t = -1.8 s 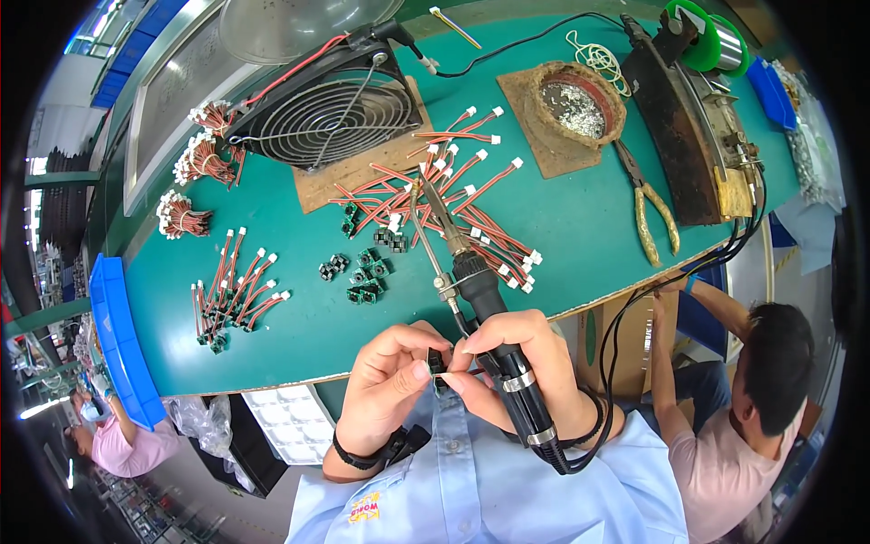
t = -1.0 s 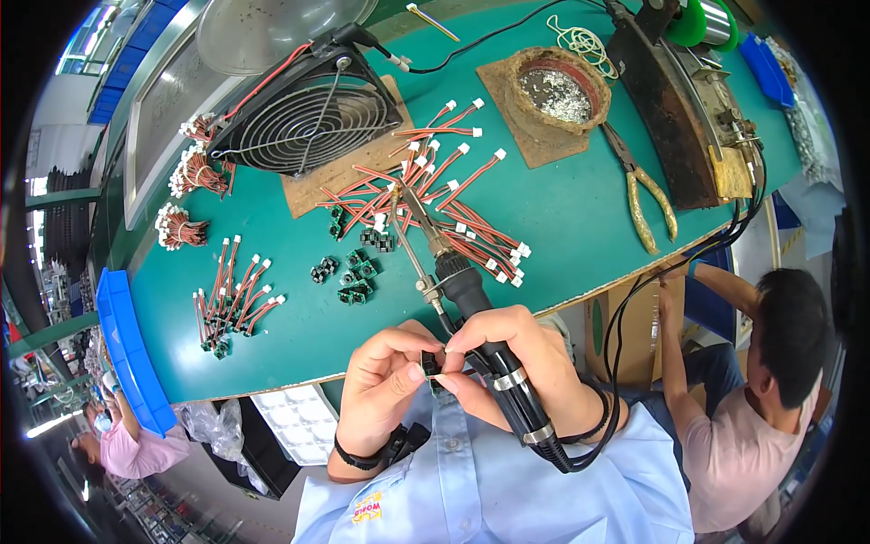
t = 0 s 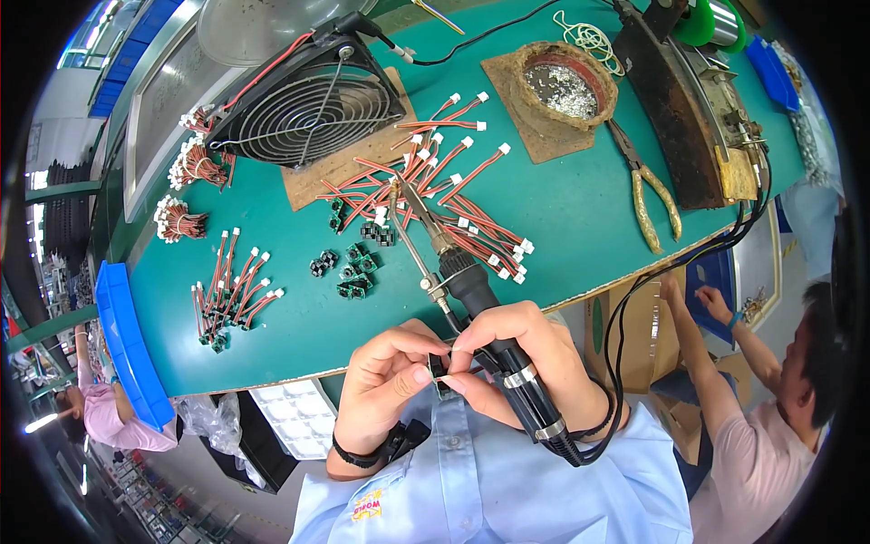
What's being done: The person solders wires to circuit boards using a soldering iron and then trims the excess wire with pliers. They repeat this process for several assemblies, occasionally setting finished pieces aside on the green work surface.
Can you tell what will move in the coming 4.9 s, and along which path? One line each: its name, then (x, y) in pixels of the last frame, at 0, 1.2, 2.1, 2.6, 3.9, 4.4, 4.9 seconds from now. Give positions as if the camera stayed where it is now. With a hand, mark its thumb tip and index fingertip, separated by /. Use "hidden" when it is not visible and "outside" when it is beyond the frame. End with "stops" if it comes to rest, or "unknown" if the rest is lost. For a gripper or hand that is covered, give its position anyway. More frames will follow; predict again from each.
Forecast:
black soldering iron with solder feed tube: (469, 282) (488, 278) (583, 322) (519, 376) stops
small green circuit board: (436, 371) (441, 360) (421, 309) (417, 299) stops
red and black wire with white connector: (447, 378) (466, 362) (450, 270) (438, 260) stops
left hand: (427, 375)/(438, 350) (431, 372)/(434, 347) (397, 307)/(395, 305) (403, 304)/(394, 296) stops
right hand: (456, 378)/(462, 337) (455, 374)/(472, 334) (576, 436)/(634, 305) (516, 413)/(524, 381) stops

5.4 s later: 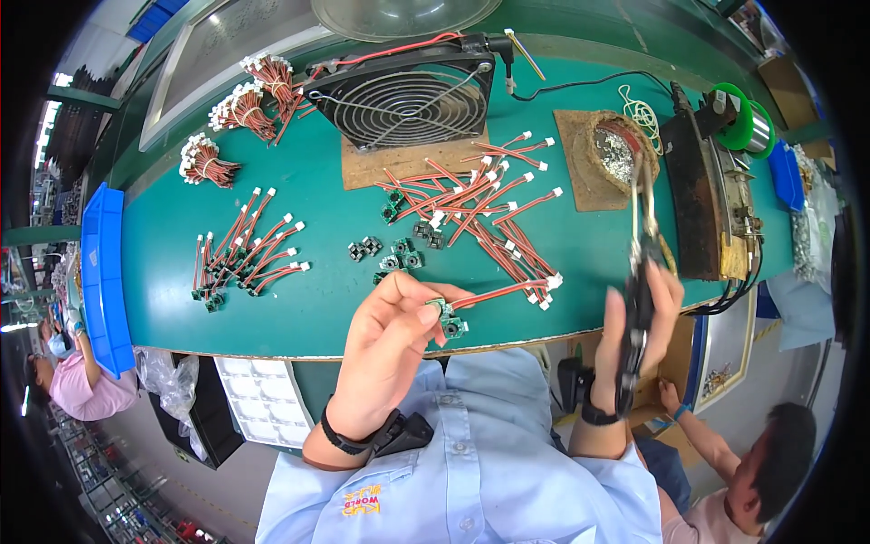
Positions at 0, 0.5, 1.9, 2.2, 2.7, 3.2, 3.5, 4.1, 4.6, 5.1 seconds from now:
black soldering iron with solder feed tube: (640, 279) (583, 225) (517, 282) (516, 269) (560, 290) (574, 284) (585, 278) (529, 278) (506, 293) (506, 299)
small green circuit board: (447, 318) (428, 328) (420, 282) (430, 276) (439, 284) (447, 289) (450, 294) (439, 347) (440, 358) (442, 362)
red and black wire with white connector: (506, 290) (477, 305) hidden hidden hidden (510, 287) (503, 289) (483, 331) (474, 346) (476, 353)
red and black wire with white connector: hidden hidden hidden hidden hidden (526, 342) (518, 338) (463, 367) (473, 383) (477, 387)
left hand: (430, 307)/(429, 304) (420, 319)/(414, 316) (458, 331)/(447, 317) (462, 328)/(458, 316) (483, 340)/(473, 335) (408, 310)/(404, 298) (439, 303)/(433, 278) (427, 344)/(441, 325) (423, 344)/(452, 344) (423, 351)/(451, 348)
right hand: (606, 291)/(644, 260) (551, 263)/(556, 252) (496, 352)/(504, 331) (495, 342)/(507, 323) (536, 373)/(548, 347) (532, 338)/(561, 327) (521, 343)/(570, 321) (472, 371)/(519, 340) (455, 388)/(500, 356) (452, 394)/(500, 362)

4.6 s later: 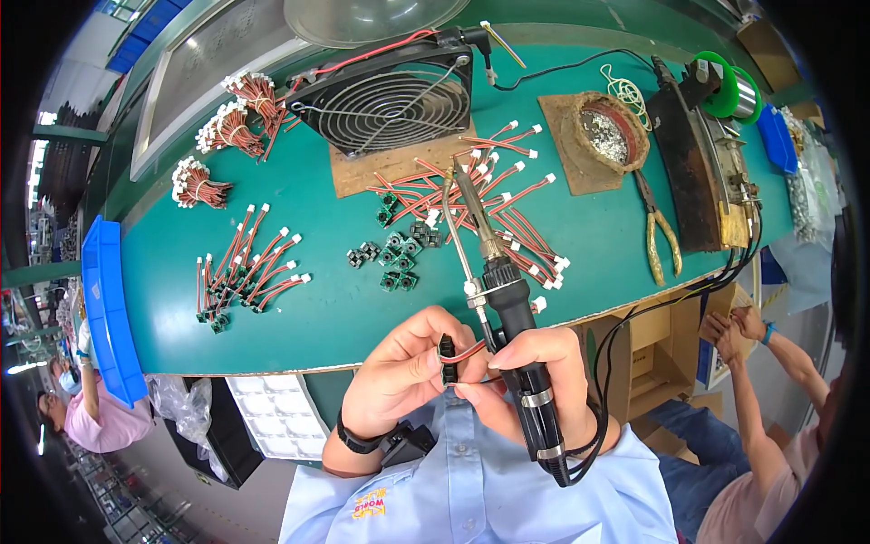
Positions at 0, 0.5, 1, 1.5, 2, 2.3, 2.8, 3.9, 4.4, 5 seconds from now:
black soldering iron with solder feed tube: (507, 288) (508, 294) (508, 295) (506, 294) (506, 295) (503, 294) (503, 294) (504, 302) (506, 309) (446, 306)
small green circuit board: (447, 360) (450, 363) (450, 364) (449, 363) (448, 365) (448, 367) (450, 366) (454, 376) (450, 365) (371, 376)
red and black wire with white connector: (480, 345) (482, 352) (483, 353) (481, 352) (482, 354) (482, 355) (484, 357) (489, 369) hidden hidden
left hand: (428, 348)/(458, 345) (429, 355)/(457, 349) (431, 357)/(456, 349) (430, 355)/(453, 345) (434, 357)/(452, 348) (434, 360)/(451, 348) (437, 364)/(452, 348) (445, 376)/(455, 356) (440, 373)/(450, 354) (348, 374)/(361, 368)
right hand: (465, 388)/(507, 353) (463, 395)/(507, 359) (464, 395)/(508, 360) (461, 392)/(505, 356) (464, 392)/(506, 359) (466, 392)/(504, 356) (470, 390)/(504, 353) (475, 393)/(506, 360) (471, 391)/(504, 351) (440, 366)/(453, 338)

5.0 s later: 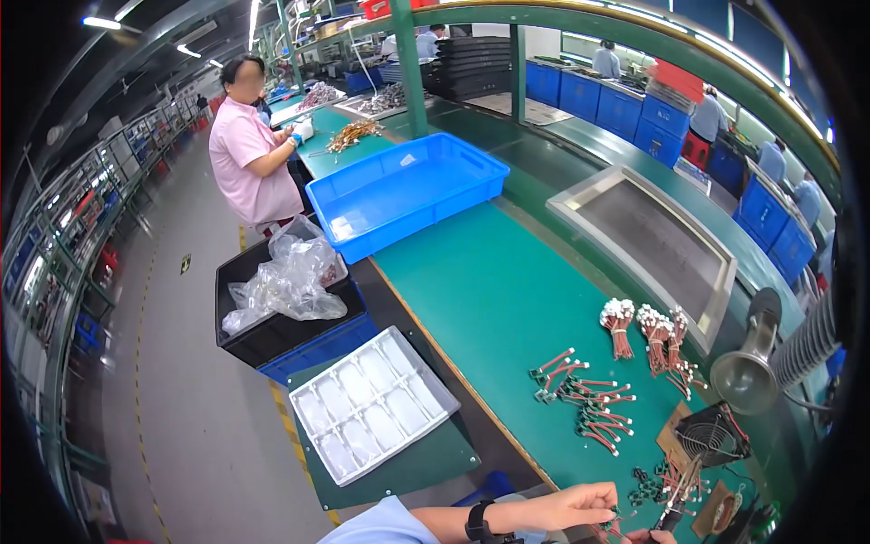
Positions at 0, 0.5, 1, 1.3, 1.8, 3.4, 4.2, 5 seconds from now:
black soldering iron with solder feed tube: (669, 520) (648, 529) (629, 537) (664, 540) outside outside hidden outside
small green circuit board: (610, 521) (595, 506) (580, 490) (571, 481) (646, 498) (646, 501) hidden (642, 505)
red and black wire with white connector: hidden hidden (607, 504) (598, 494) (663, 511) (667, 508) hidden (663, 509)
red and black wire with white connector: hidden hidden hidden (590, 474) (664, 490) (661, 488) hidden (656, 491)
left hand: (611, 512)/(608, 514) (590, 482)/(589, 481) (583, 482)/(584, 481) (573, 479)/(573, 479) (645, 496)/(643, 495) (646, 499)/(644, 498) unknown
right hand: (626, 541)/(654, 533) (625, 526)/(637, 528) (623, 522)/(641, 523) outside outside outside unknown

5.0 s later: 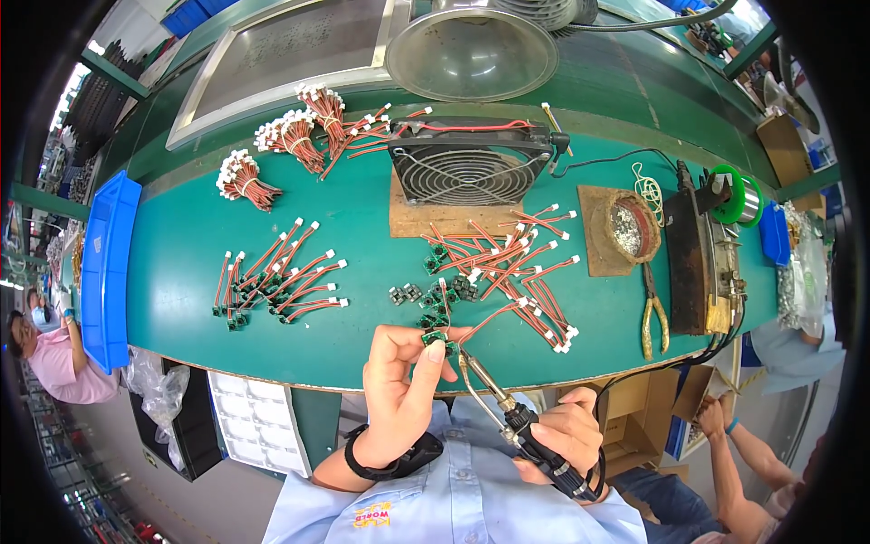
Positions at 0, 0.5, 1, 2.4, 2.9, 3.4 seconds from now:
black soldering iron with solder feed tube: (522, 423) (522, 425) (523, 426) (635, 352) stops
small green circuit board: (439, 343) (438, 343) (439, 344) (460, 378) (456, 391) (452, 398)
red and black wire with white connector: (489, 318) (491, 318) (492, 317) (502, 353) (511, 373) (514, 380)
red and black wire with white connector: (447, 307) (448, 309) (449, 309) (451, 345) (460, 356) (465, 359)
left hand: (436, 346)/(427, 345) (438, 346)/(424, 347) (438, 346)/(424, 348) (460, 386)/(439, 391) (450, 387)/(429, 392) (441, 395)/(427, 394)
right hand: (511, 455)/(528, 427) (511, 458)/(529, 429) (511, 459)/(531, 430) (604, 388)/(641, 355) (602, 394)/(640, 360) (603, 395)/(642, 362)

